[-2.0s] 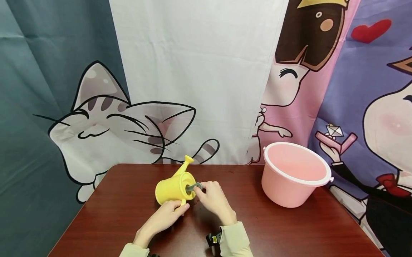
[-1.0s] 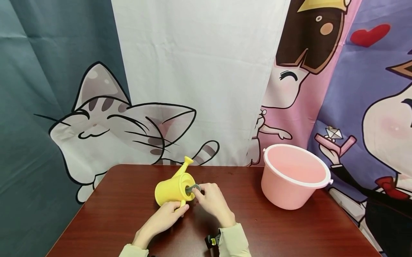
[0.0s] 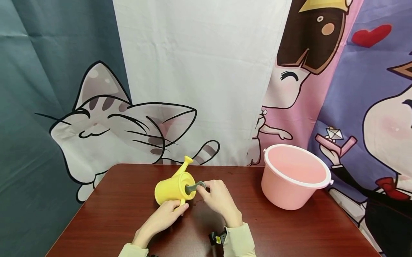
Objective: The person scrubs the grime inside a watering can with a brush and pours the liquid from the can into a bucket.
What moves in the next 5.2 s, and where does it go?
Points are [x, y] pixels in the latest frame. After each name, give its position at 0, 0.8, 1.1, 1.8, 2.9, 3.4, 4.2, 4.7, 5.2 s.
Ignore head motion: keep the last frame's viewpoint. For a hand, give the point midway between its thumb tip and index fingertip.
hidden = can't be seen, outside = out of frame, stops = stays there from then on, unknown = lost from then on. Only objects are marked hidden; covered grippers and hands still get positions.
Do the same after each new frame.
right hand: [199, 193] [192, 197] [195, 194] [197, 193] [198, 193] [198, 192] [193, 194] [198, 192] [198, 191]

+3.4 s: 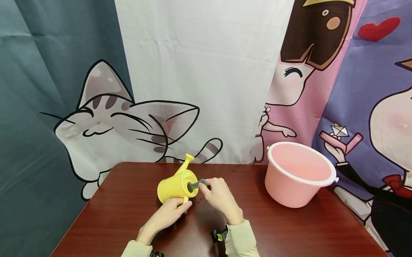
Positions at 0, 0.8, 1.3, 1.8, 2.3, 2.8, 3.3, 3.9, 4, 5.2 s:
right hand: [201, 190] [196, 192] [202, 190] [201, 189] [196, 191] [199, 190] [203, 188] [197, 181] [193, 184] [197, 184]

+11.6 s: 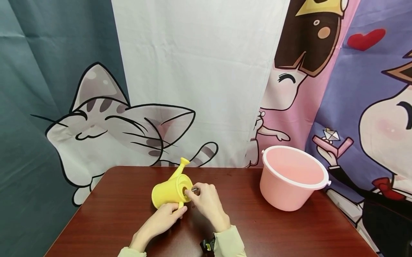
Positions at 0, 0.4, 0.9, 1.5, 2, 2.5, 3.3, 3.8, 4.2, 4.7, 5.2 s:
right hand: [187, 193] [189, 191] [195, 188] [187, 193] [190, 192] [195, 190] [187, 195] [189, 195] [193, 192] [195, 190] [186, 195]

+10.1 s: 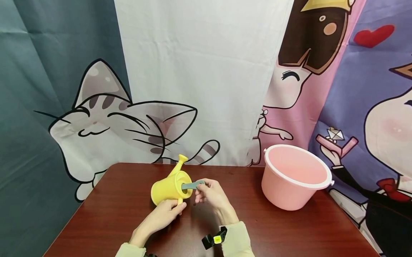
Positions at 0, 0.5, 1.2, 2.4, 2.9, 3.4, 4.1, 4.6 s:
right hand: [194, 187] [189, 189] [192, 187] [188, 186] [185, 187] [188, 187] [186, 189] [183, 191]

